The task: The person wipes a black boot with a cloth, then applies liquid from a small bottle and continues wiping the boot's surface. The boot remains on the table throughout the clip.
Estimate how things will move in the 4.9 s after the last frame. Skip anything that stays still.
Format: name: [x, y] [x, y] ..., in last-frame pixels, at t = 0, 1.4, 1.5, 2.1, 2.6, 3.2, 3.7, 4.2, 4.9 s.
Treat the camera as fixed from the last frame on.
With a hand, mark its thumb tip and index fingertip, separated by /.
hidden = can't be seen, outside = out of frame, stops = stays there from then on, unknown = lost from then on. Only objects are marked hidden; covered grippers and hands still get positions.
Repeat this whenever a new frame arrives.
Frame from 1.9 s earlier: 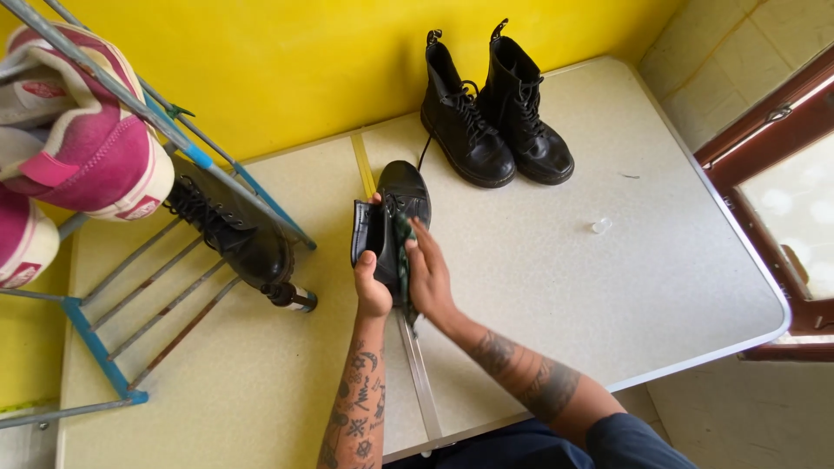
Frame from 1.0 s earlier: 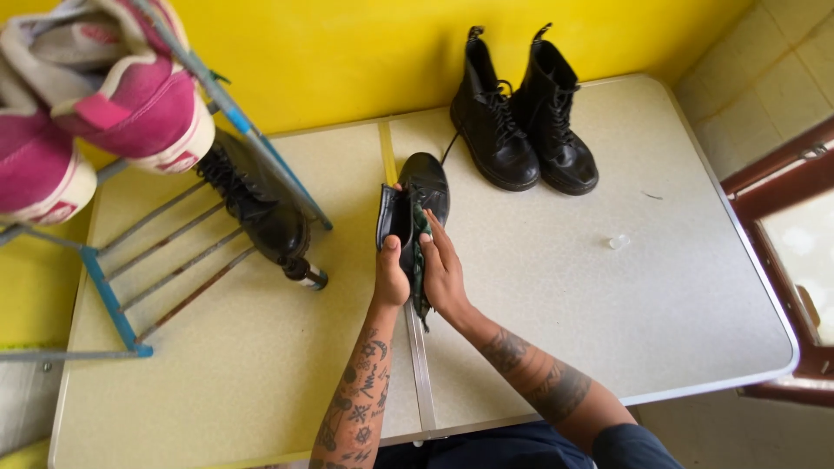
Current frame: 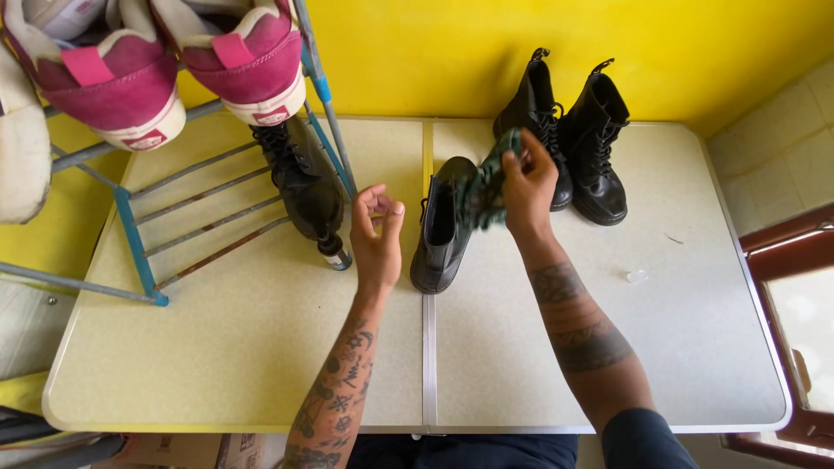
black leather boot: [443, 224] [478, 234] [472, 232] [467, 219] [469, 229] [473, 225] [483, 219] [488, 224] [482, 221]
green plaid cloth: [487, 186] [468, 211] [445, 195] [450, 242] [446, 199] [460, 197] [498, 231] [463, 231] [447, 227]
left hand: [399, 204]/[382, 187] [473, 226]/[454, 194] [451, 208]/[434, 189] [455, 242]/[444, 218] [454, 202]/[443, 186] [457, 211]/[450, 191] [485, 235]/[487, 212] [466, 239]/[460, 224] [460, 224]/[451, 213]
right hand: [507, 153]/[524, 128] [522, 189]/[508, 210] [518, 188]/[506, 210] [481, 164]/[468, 162] [479, 178]/[474, 172] [487, 176]/[470, 168] [509, 223]/[482, 229] [509, 203]/[499, 179] [507, 207]/[475, 207]

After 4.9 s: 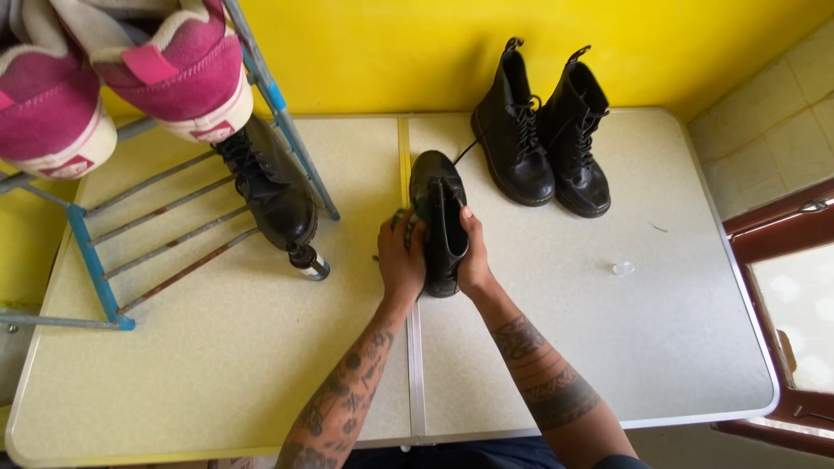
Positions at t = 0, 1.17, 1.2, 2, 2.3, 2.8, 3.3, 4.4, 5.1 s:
black leather boot: [439, 221] [439, 202] [440, 201] [434, 205] [431, 204] [433, 211] stops
green plaid cloth: [408, 228] [440, 241] [436, 241] [422, 277] [430, 268] [406, 212] [421, 287] [413, 286] [412, 275]
left hand: [422, 224]/[412, 212] [444, 240]/[433, 221] [440, 242]/[429, 224] [435, 243]/[428, 239] [437, 238]/[436, 225] [419, 207]/[410, 202] [430, 240]/[426, 251] [424, 242]/[418, 247] [430, 263]/[426, 252]
right hand: [465, 204]/[434, 206] [466, 193]/[431, 202] [464, 194]/[429, 203] [426, 191]/[437, 172] [442, 197]/[437, 184] [430, 195]/[431, 180] [429, 194]/[428, 180] [426, 199]/[430, 174] [436, 198]/[432, 192]

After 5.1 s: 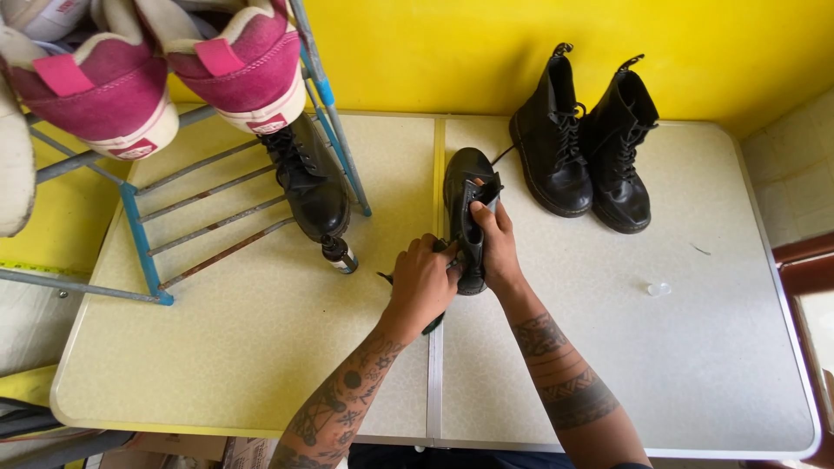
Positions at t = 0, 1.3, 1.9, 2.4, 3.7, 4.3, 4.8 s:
green plaid cloth: [440, 276] [456, 281] [443, 289] [461, 282] [459, 288] [440, 246] [456, 289]
left hand: [459, 266]/[456, 254] [467, 250]/[465, 237] [450, 236]/[444, 223] [471, 225]/[471, 210] [464, 231]/[465, 220] [448, 214]/[444, 197] [473, 242]/[472, 227]

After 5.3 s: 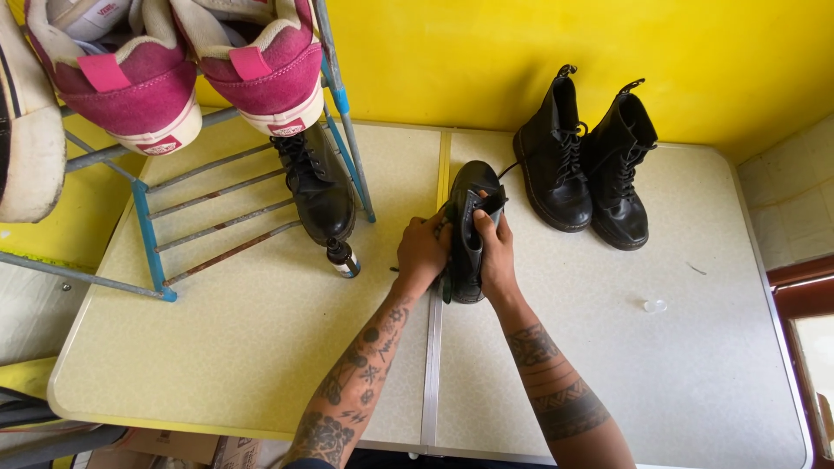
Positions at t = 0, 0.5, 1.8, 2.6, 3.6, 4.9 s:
black leather boot: [472, 225] [478, 220] [490, 237] [490, 243] [486, 233] [495, 254]
green plaid cloth: [444, 254] [464, 309] [486, 293] [484, 278] [486, 313] [453, 352]
left hand: [449, 227]/[442, 213] [468, 262]/[465, 250] [489, 260]/[487, 234] [488, 256]/[480, 229] [495, 282]/[495, 254] [500, 323]/[468, 217]
right hand: [476, 206]/[475, 210] [478, 209]/[477, 196] [514, 220]/[525, 200] [528, 235]/[532, 230] [500, 224]/[508, 237] [511, 191]/[506, 194]

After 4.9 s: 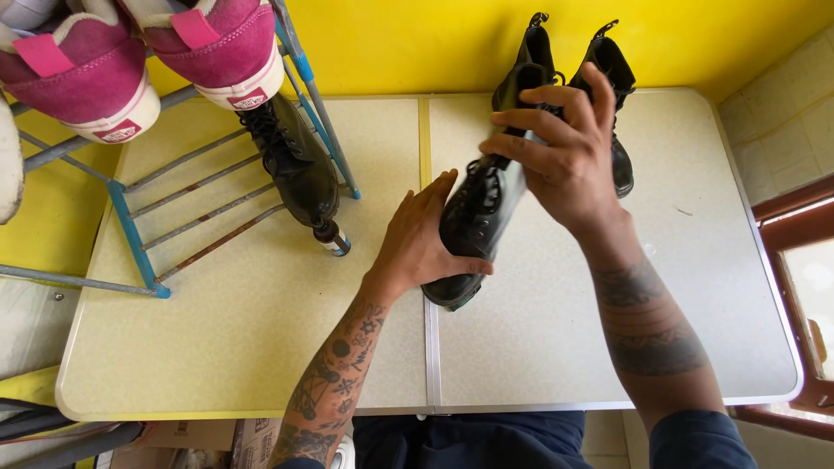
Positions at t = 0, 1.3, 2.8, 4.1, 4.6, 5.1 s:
black leather boot: [482, 202] [423, 193] [410, 197] [437, 166] [451, 160] [446, 160]
green plaid cloth: [451, 304] [458, 157] [520, 219] stops
small dark spray bottle: [332, 238] [332, 238] [332, 238] [357, 236] [389, 216] [384, 208]
left hand: [494, 271]/[454, 172] [442, 217]/[407, 183] [335, 228]/[292, 216] [349, 215]/[368, 239] [403, 194]/[409, 227] [391, 187]/[401, 212]
right hand: [493, 136]/[487, 139] [458, 147]/[480, 136] [435, 152]/[458, 123] [469, 123]/[481, 111] [481, 118]/[494, 124] [489, 117]/[494, 131]

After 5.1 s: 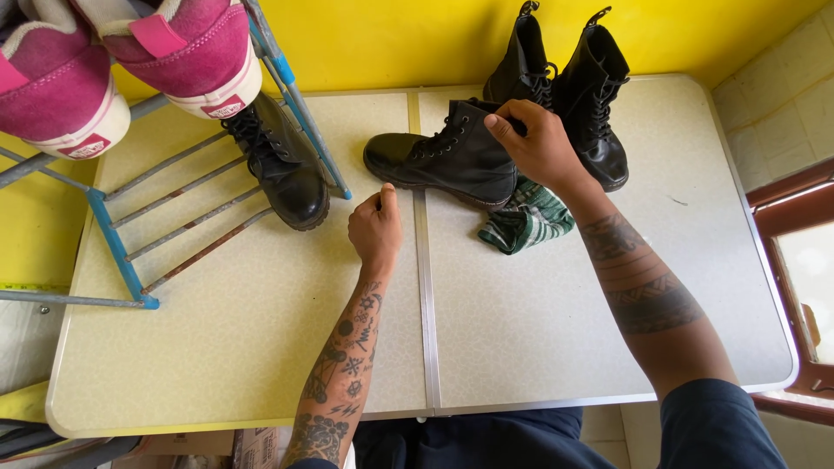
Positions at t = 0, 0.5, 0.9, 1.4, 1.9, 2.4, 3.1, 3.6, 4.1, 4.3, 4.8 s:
black leather boot: [446, 159] [447, 160] [444, 159] [449, 154] [432, 165] [447, 160] [468, 163] [433, 180] [455, 168] [456, 169] [438, 186]
green plaid cloth: [525, 219] [525, 219] [525, 219] [525, 219] [525, 219] [523, 233] [492, 208] [492, 161] [489, 192] [484, 185] [494, 158]
small dark spray bottle: [383, 208] [407, 206] [367, 218] [333, 243] [326, 238] stops
left hand: [390, 188]/[401, 212] [420, 185]/[420, 218] [387, 205]/[385, 218] [350, 244]/[334, 224] [347, 239]/[309, 218] [402, 214]/[389, 195] [449, 185]/[427, 164] [420, 179]/[427, 200] [457, 179]/[426, 152] [473, 156]/[460, 135] [438, 146]/[444, 161]
right hand: [489, 113]/[494, 127] [501, 110]/[486, 125] [487, 125]/[484, 125] [495, 102]/[492, 106] [493, 130]/[508, 84] [512, 255]/[526, 200] [476, 206]/[486, 178] [479, 153]/[491, 133] [480, 187]/[500, 165] [447, 197]/[480, 165] [479, 167]/[492, 144]

